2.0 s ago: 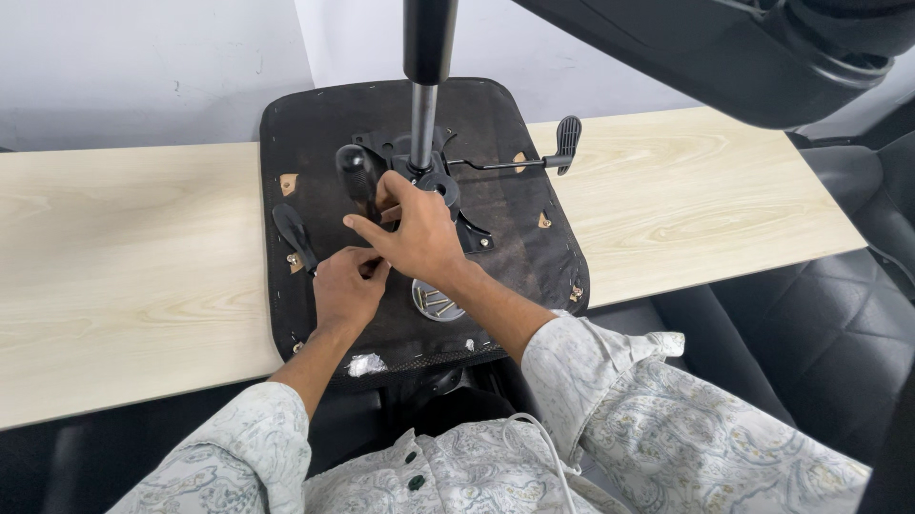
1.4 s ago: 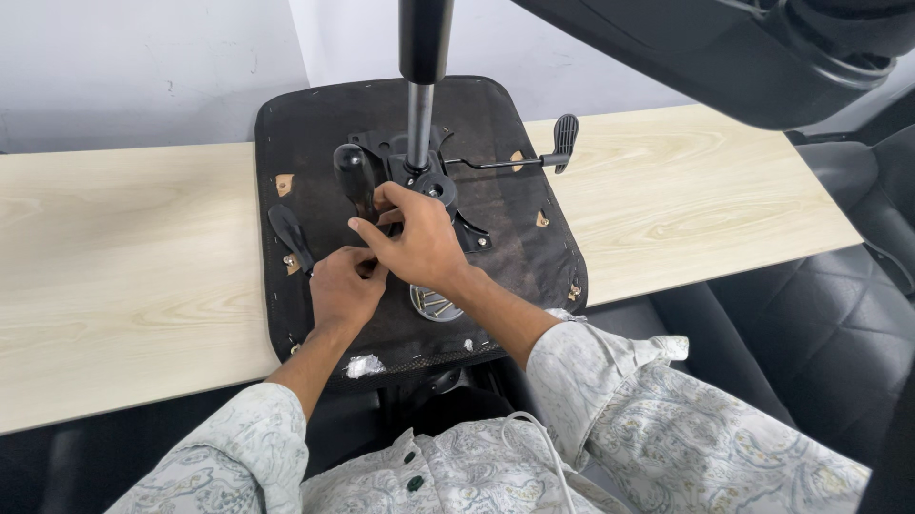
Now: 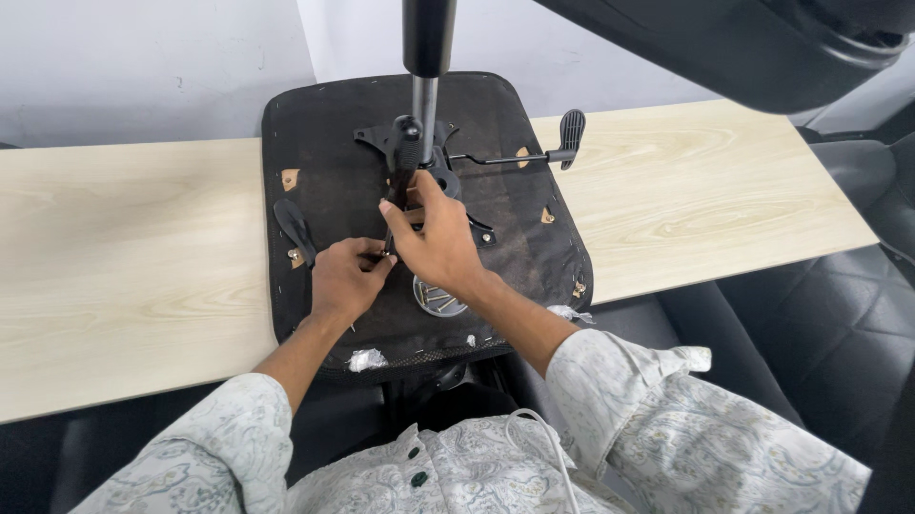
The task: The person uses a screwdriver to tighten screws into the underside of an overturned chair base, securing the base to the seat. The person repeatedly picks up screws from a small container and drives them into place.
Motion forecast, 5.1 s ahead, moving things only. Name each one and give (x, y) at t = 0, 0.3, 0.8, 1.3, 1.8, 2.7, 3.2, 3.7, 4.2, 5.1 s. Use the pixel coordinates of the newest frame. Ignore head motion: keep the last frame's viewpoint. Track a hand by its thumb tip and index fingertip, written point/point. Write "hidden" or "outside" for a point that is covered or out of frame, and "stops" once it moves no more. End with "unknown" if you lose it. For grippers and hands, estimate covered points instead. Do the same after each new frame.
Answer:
black-handled screwdriver: (400, 178) (408, 206) (371, 261) (320, 282) (310, 278) (287, 295) (276, 296) (288, 285) (371, 242) (357, 263)
left hand: (391, 260)/(382, 248) (355, 289)/(356, 270) (332, 367)/(337, 332) (316, 346)/(309, 335) (315, 343)/(309, 330) (316, 343)/(309, 342) (312, 346)/(304, 349) (315, 343)/(306, 341) (322, 317)/(304, 323) (341, 276)/(331, 303)
right hand: (386, 205)/(397, 185) (391, 238)/(397, 213) (361, 298)/(360, 263) (313, 304)/(320, 264) (307, 306)/(316, 267) (293, 327)/(296, 295) (275, 330)/(286, 291) (279, 313)/(306, 292) (361, 253)/(387, 264) (353, 257)/(377, 248)

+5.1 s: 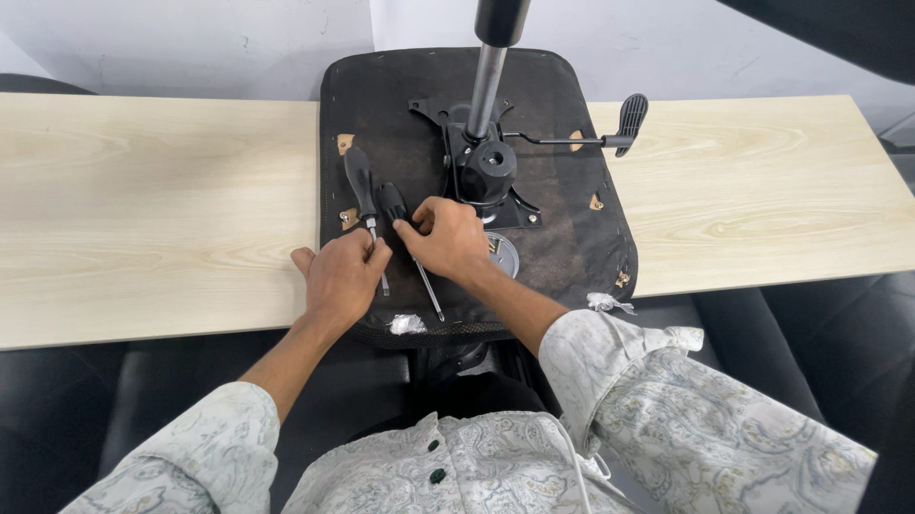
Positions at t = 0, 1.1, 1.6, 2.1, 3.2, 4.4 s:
black-handled screwdriver: (403, 231) hidden hidden (370, 213) stops
black-handled screwdriver: (366, 208) (358, 215) (357, 223) (338, 221) (289, 236) (293, 230)
left hand: (383, 244)/(370, 270) (353, 305)/(343, 294) (351, 303)/(344, 294) (352, 301)/(345, 295) (343, 302)/(334, 307) (348, 305)/(337, 305)
right hand: (396, 226)/(420, 221) (343, 229)/(352, 214) (350, 243)/(360, 218) (339, 248)/(342, 229) (299, 275)/(323, 260) (313, 265)/(330, 255)

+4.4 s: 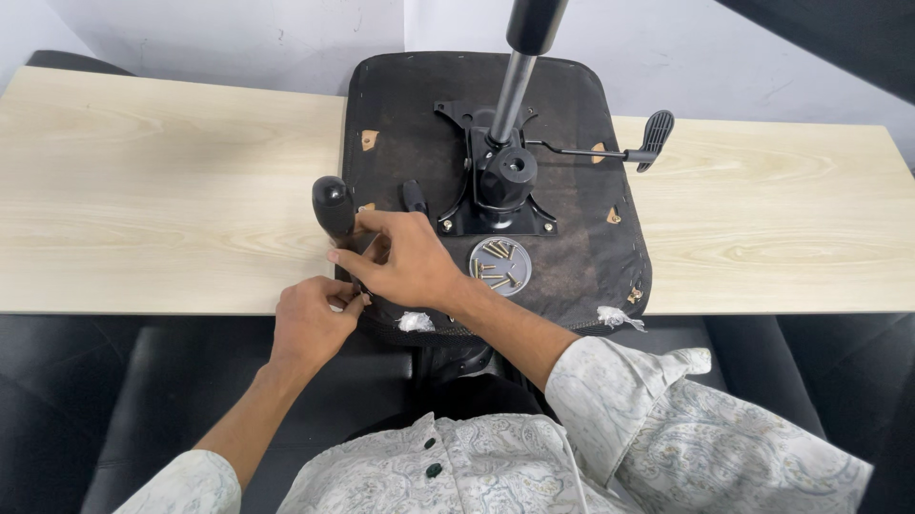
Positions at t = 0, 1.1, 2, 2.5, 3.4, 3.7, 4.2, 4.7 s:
black-handled screwdriver: (339, 226) (358, 227) (394, 254) (384, 275) stops
right hand: (337, 258)/(353, 249) (340, 263)/(361, 249) (377, 266)/(381, 275) (368, 299)/(374, 300) stops

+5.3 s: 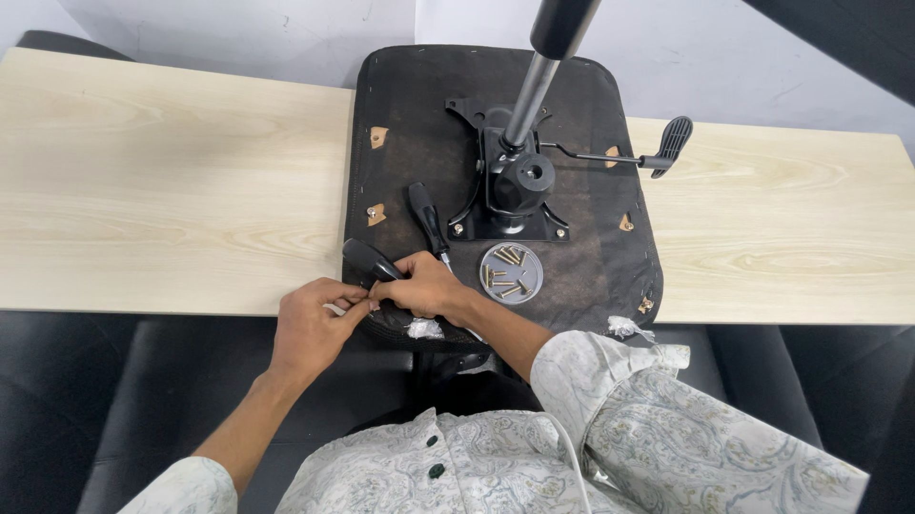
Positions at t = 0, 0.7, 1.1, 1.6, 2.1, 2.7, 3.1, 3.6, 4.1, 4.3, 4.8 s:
black-handled screwdriver: (386, 273) (384, 274) (384, 273) (398, 257) (474, 137) (491, 158) (490, 164) (487, 161) (489, 160) (488, 162) (466, 162)
left hand: (373, 304)/(365, 294) (372, 308)/(368, 290) (369, 311)/(362, 291) (380, 285)/(371, 264) (452, 246)/(446, 218) (460, 243)/(460, 237) (464, 243)/(459, 240) (466, 244)/(456, 247) (470, 241)/(460, 243) (469, 243)/(453, 250) (471, 240)/(462, 238)
right hand: (372, 300)/(381, 304) (371, 297)/(382, 305) (370, 296)/(382, 303) (381, 270)/(387, 279) (457, 151)/(467, 146) (464, 163)/(483, 162) (457, 171)/(485, 168) (464, 183)/(478, 181) (456, 169)/(486, 171) (472, 184)/(474, 163) (453, 195)/(462, 182)

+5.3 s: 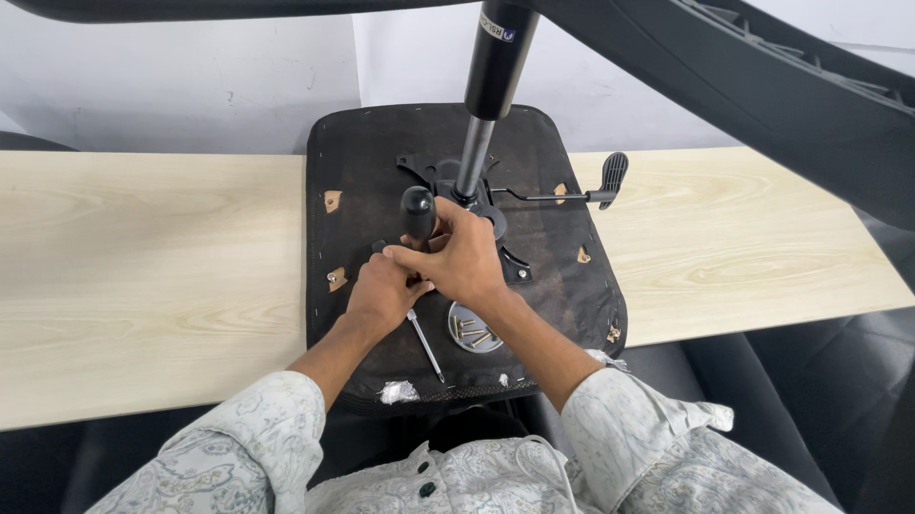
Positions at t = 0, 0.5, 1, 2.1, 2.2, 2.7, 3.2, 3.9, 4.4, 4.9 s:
black-handled screwdriver: (419, 228) (423, 221) (424, 213) (418, 209) (419, 210) (432, 209) (432, 218) (425, 206) (433, 204) (489, 211)
left hand: (431, 285)/(418, 278) (427, 281)/(415, 282) (425, 287)/(413, 280) (426, 288)/(413, 281) (426, 287)/(412, 281) (420, 285)/(409, 275) (422, 284)/(412, 273) (423, 285)/(410, 280) (422, 284)/(413, 281) (439, 278)/(434, 267)
right hand: (391, 253)/(422, 239) (411, 245)/(406, 229) (389, 236)/(424, 232) (398, 240)/(438, 235) (399, 239)/(434, 234) (419, 235)/(421, 218) (399, 240)/(430, 234) (411, 235)/(424, 229) (407, 231)/(436, 221) (462, 225)/(477, 220)

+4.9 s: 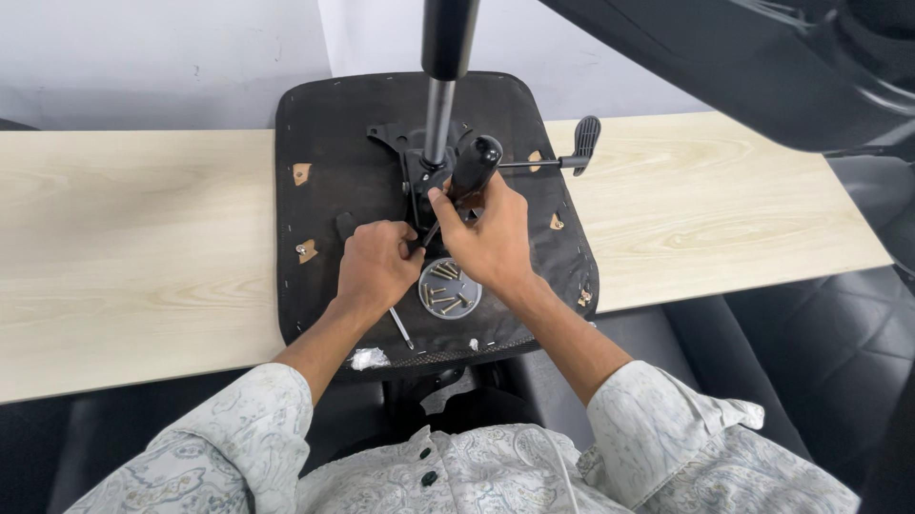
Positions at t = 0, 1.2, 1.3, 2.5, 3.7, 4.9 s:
black-handled screwdriver: (465, 180) (591, 221) (592, 220) (564, 225) (577, 230) (564, 225)
left hand: (417, 253)/(412, 242) (540, 304)/(535, 287) (540, 304)/(535, 289) (541, 297)/(532, 290) (545, 299)/(535, 290) (549, 297)/(537, 296)
right hand: (437, 195)/(452, 190) (565, 232)/(582, 212) (564, 234)/(582, 213) (549, 256)/(542, 214) (559, 258)/(576, 253) (544, 255)/(558, 241)

